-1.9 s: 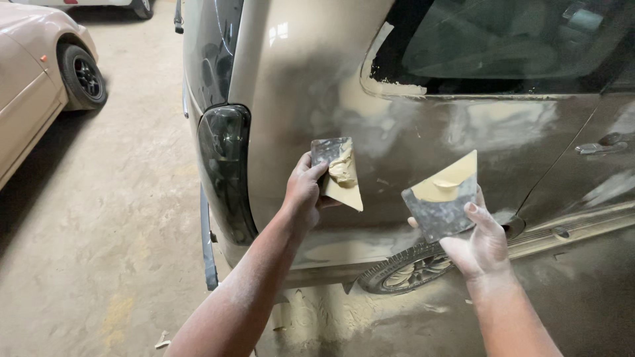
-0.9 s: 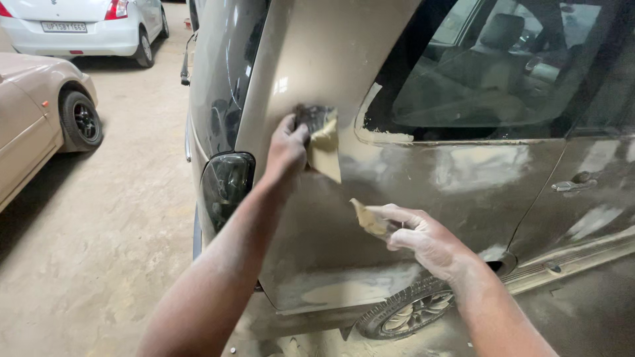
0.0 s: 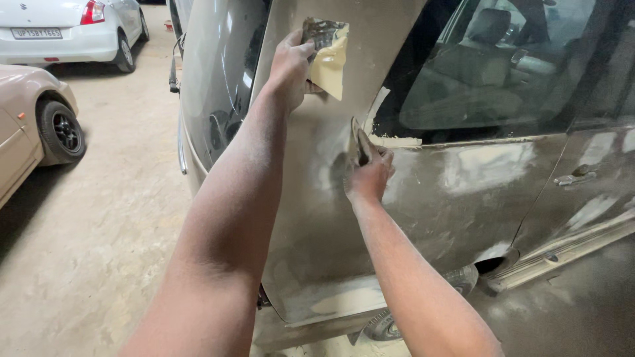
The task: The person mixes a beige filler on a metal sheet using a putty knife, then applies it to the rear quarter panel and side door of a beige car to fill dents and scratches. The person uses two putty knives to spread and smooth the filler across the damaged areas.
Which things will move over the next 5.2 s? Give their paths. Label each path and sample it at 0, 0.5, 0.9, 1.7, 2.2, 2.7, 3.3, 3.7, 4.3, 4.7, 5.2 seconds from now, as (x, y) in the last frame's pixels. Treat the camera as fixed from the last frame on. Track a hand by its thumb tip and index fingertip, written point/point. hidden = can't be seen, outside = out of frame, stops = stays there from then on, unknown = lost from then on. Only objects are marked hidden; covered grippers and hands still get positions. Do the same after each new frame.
flat metal putty spreader: (355, 145) (343, 169) (348, 144) (383, 168) (360, 141) (352, 135) (337, 149) (363, 132) (316, 165) (373, 161) (344, 185)
right hand: (348, 161)/(360, 136) (340, 196)/(341, 168) (341, 164)/(348, 137) (382, 194)/(383, 164) (352, 161)/(363, 130) (336, 147)/(358, 128) (327, 164)/(343, 138) (348, 146)/(366, 122) (312, 188)/(315, 154) (365, 186)/(374, 151) (335, 207)/(336, 177)

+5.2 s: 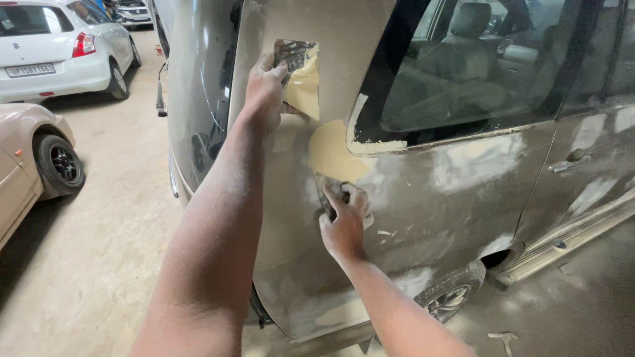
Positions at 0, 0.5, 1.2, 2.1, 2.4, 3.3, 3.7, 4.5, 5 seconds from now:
flat metal putty spreader: (335, 193) (356, 163) (361, 177) (380, 176) (377, 193) (389, 199) (376, 192) (348, 132) (347, 138)
right hand: (329, 217)/(327, 187) (351, 188)/(355, 153) (356, 200)/(354, 168) (376, 199)/(373, 169) (371, 217)/(363, 190) (388, 220)/(377, 194) (371, 216)/(365, 187) (331, 153)/(325, 124) (355, 161)/(343, 131)

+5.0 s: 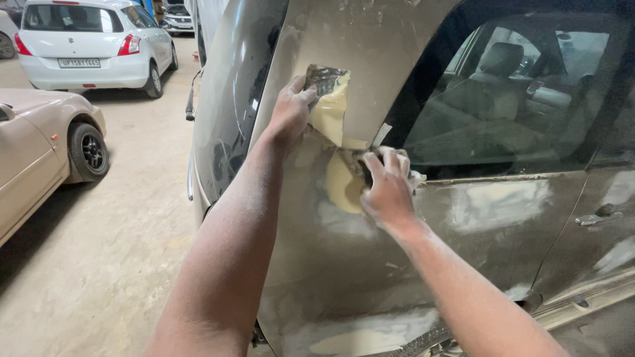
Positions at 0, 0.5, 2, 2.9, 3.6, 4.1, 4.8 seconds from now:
flat metal putty spreader: (365, 164) (351, 177) (359, 147) (355, 186) (348, 174) (375, 201) (419, 201)
left hand: (312, 90)/(319, 76) (312, 88)/(320, 79) (307, 87)/(307, 73) (304, 84)/(312, 72) stops
right hand: (371, 188)/(362, 156) (350, 204)/(317, 177) (388, 175)/(347, 144) (354, 211)/(338, 177) (352, 195)/(317, 181) (384, 231)/(356, 222) (423, 229)/(405, 196)

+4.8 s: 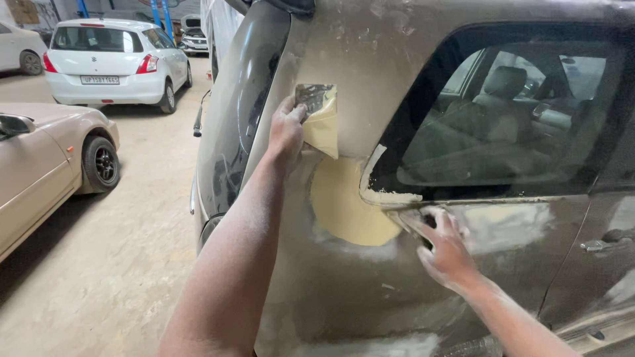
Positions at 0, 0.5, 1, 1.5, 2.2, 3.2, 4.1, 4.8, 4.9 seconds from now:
flat metal putty spreader: (417, 221) (373, 169) (371, 210) (422, 231) (416, 244) (381, 225) (384, 223) (410, 226) (408, 226)
right hand: (421, 249)/(402, 215) (364, 193)/(352, 168) (367, 237)/(339, 223) (428, 255)/(397, 244) (411, 263)/(407, 232) (366, 250)/(365, 219) (368, 243)/(368, 210) (398, 250)/(400, 216) (398, 245)/(397, 213)

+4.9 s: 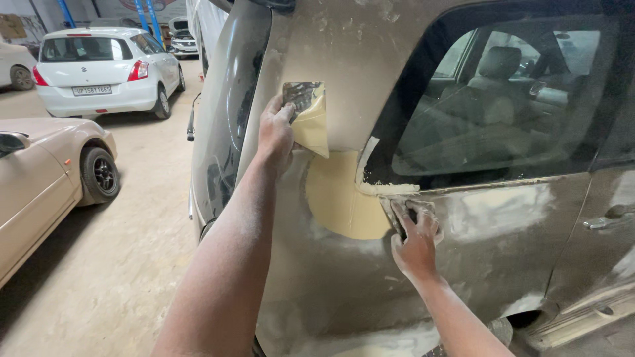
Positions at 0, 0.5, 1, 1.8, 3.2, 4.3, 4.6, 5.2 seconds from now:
metal putty sheet heaped with beige filler: (306, 116) (306, 116) (306, 116) (306, 111) (304, 112) (370, 273) (361, 276) (347, 256)
flat metal putty spreader: (408, 216) (404, 253) (401, 216) (374, 160) (415, 209) (405, 272) (396, 302) (391, 261)
left hand: (289, 105)/(296, 92) (290, 104)/(298, 91) (289, 105)/(297, 93) (288, 100)/(296, 89) (285, 102)/(295, 92) (350, 256)/(359, 244) (340, 264)/(347, 252) (331, 243)/(337, 228)
right hand: (399, 237)/(395, 204) (400, 276)/(392, 243) (390, 239)/(386, 208) (368, 187)/(345, 164) (424, 240)/(398, 236) (414, 298)/(411, 249) (389, 327)/(382, 287) (404, 309)/(372, 269)

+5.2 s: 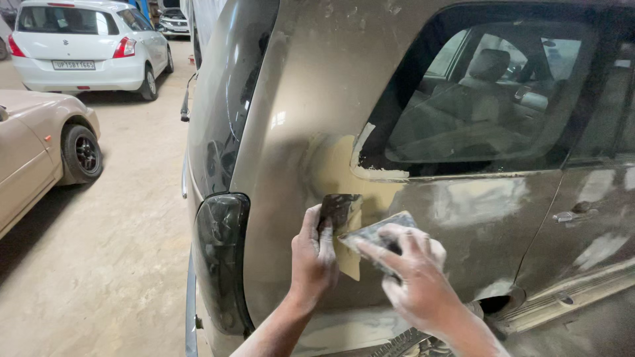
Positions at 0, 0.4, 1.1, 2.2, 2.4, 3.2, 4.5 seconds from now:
metal putty sheet heaped with beige filler: (341, 232) (261, 206) (232, 245) (244, 255) (267, 241) (257, 232) (261, 239)
flat metal putty spreader: (381, 239) (361, 218) (363, 182) (364, 200) (335, 214) (356, 158) (355, 191)
left hand: (327, 220)/(333, 206) (242, 205)/(248, 193) (209, 243)/(213, 226) (223, 251)/(227, 237) (249, 236)/(251, 222) (235, 228)/(240, 214) (238, 235)/(244, 221)
right hand: (391, 282)/(363, 245) (379, 248)/(349, 216) (364, 204)/(348, 179) (372, 228)/(338, 209) (359, 242)/(321, 216) (364, 184)/(342, 153) (357, 219)/(330, 207)

